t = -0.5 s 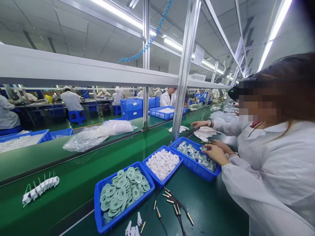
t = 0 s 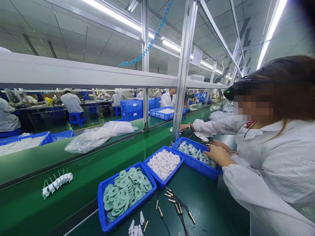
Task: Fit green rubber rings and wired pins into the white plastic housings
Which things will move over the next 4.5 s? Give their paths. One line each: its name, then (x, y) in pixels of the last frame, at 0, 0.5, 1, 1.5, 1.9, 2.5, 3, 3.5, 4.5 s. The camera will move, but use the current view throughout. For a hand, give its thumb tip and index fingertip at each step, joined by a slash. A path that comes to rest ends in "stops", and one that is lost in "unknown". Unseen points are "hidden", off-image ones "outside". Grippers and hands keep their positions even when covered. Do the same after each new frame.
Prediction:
green rubber ring: hidden hidden (113, 195) (80, 195) (71, 191) (75, 189) (78, 190) (81, 192) (85, 205)
white plastic housing: hidden hidden (141, 155) (94, 184) (87, 186) (85, 187) (83, 191) (80, 193) (74, 211)
right hand: (203, 151)/(205, 148) (157, 170)/(157, 167) (137, 157)/(134, 156) (83, 190)/(84, 188) (81, 194)/(82, 189) (79, 195)/(83, 199) (78, 196)/(83, 204) (84, 188)/(81, 179) (174, 192)/(175, 191)

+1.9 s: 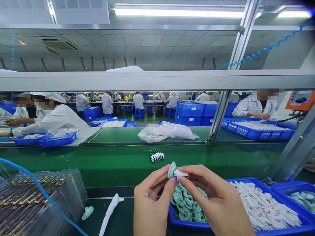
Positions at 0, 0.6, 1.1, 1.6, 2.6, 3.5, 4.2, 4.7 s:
green rubber ring: (172, 170) (173, 171) (179, 174) (175, 175) (190, 191) (187, 184) (204, 191) hidden
white plastic housing: (181, 174) (180, 174) (184, 177) (174, 175) (181, 190) (181, 181) (199, 190) hidden
wired metal pin: hidden hidden hidden hidden hidden (201, 185) (208, 195) hidden
left hand: (179, 178)/(173, 166) (177, 180)/(175, 171) (180, 182)/(183, 175) (177, 179)/(172, 166) (183, 194)/(187, 191) (185, 176)/(185, 176) (205, 195)/(196, 183) (187, 205)/(183, 192)
right hand: (178, 177)/(176, 173) (179, 178)/(178, 182) (181, 179)/(183, 187) (179, 174)/(173, 164) outside (203, 184)/(199, 186) (204, 199)/(202, 186) unknown

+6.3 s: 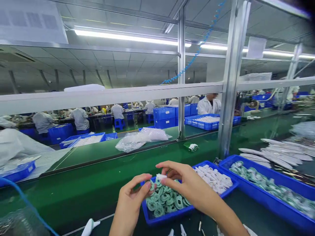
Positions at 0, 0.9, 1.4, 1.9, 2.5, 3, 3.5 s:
green rubber ring: (151, 186) hidden hidden outside (142, 176) (136, 172) (134, 179)
white plastic housing: (161, 178) (143, 172) (175, 150) (175, 151) (150, 168) (144, 173) (140, 179)
left hand: (152, 180)/(151, 177) (153, 194)/(153, 179) unknown
right hand: (161, 177)/(156, 173) (142, 174)/(138, 171) (171, 152)/(170, 146) (171, 152)/(170, 151) (146, 170)/(143, 166) (140, 175)/(137, 169) (140, 182)/(136, 181)

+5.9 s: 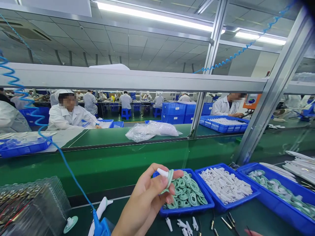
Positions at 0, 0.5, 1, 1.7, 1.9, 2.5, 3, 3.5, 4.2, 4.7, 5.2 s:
green rubber ring: (170, 178) (163, 171) (158, 164) (187, 174) (231, 187) outside hidden hidden hidden hidden hidden
white plastic housing: (163, 173) (156, 168) (155, 164) (186, 174) (231, 188) outside hidden hidden hidden hidden hidden
wired metal pin: hidden (174, 162) (161, 162) (189, 175) (235, 186) outside hidden hidden hidden hidden hidden
green rubber ring: hidden hidden hidden hidden hidden hidden hidden (175, 188) (171, 164) (169, 156) (169, 159)
white plastic housing: hidden hidden hidden hidden hidden hidden hidden hidden (187, 160) (176, 157) (173, 159)
left hand: (169, 172)/(168, 175) (161, 165)/(160, 163) (155, 165)/(155, 160) (173, 171)/(169, 165) (164, 169)/(160, 163) unknown

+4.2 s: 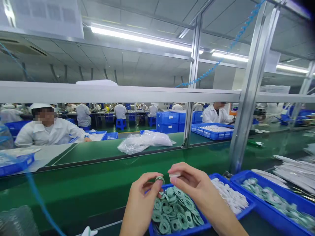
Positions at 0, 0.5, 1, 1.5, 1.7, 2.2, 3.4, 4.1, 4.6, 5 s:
green rubber ring: (159, 180) (156, 171) (155, 175) (152, 185) (154, 191) (149, 176) (168, 190) (166, 184) (171, 197) outside
white plastic housing: (175, 174) (162, 171) (159, 174) (157, 183) (158, 188) (149, 177) (163, 189) (163, 186) (168, 199) outside
wired metal pin: hidden hidden hidden hidden hidden hidden (207, 201) (170, 187) (175, 193) outside
left hand: (164, 176)/(165, 177) (158, 172)/(156, 163) (157, 178)/(155, 166) (158, 191)/(151, 176) (161, 197)/(155, 184) (150, 176)/(150, 162) (167, 180)/(172, 182) (169, 185)/(169, 176) (175, 189)/(169, 175) outside/(210, 221)
right hand: (171, 175)/(169, 175) (158, 174)/(159, 172) (160, 175)/(158, 176) (158, 185)/(156, 189) (158, 190)/(157, 199) (166, 177)/(161, 168) (210, 204)/(203, 204) (172, 188)/(166, 190) (175, 200)/(168, 179) outside/(229, 224)

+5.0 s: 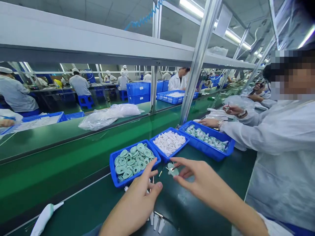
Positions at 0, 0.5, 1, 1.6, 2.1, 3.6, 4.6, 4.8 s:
green rubber ring: (172, 169) (217, 144) hidden hidden hidden hidden hidden hidden
white plastic housing: (171, 172) (218, 145) hidden hidden hidden hidden hidden hidden
wired metal pin: (174, 167) (219, 143) hidden hidden hidden hidden hidden hidden
green rubber ring: hidden hidden hidden hidden (134, 155) (104, 146) (100, 154) (105, 156)
white plastic housing: hidden hidden hidden (168, 138) (139, 133) (113, 143) (106, 151) (109, 155)
right hand: (177, 173)/(169, 158) (218, 134)/(217, 139) (192, 139)/(192, 137) (164, 139)/(164, 137) (136, 132)/(135, 132) (110, 144)/(109, 144) (109, 155)/(105, 158) (110, 156)/(105, 163)

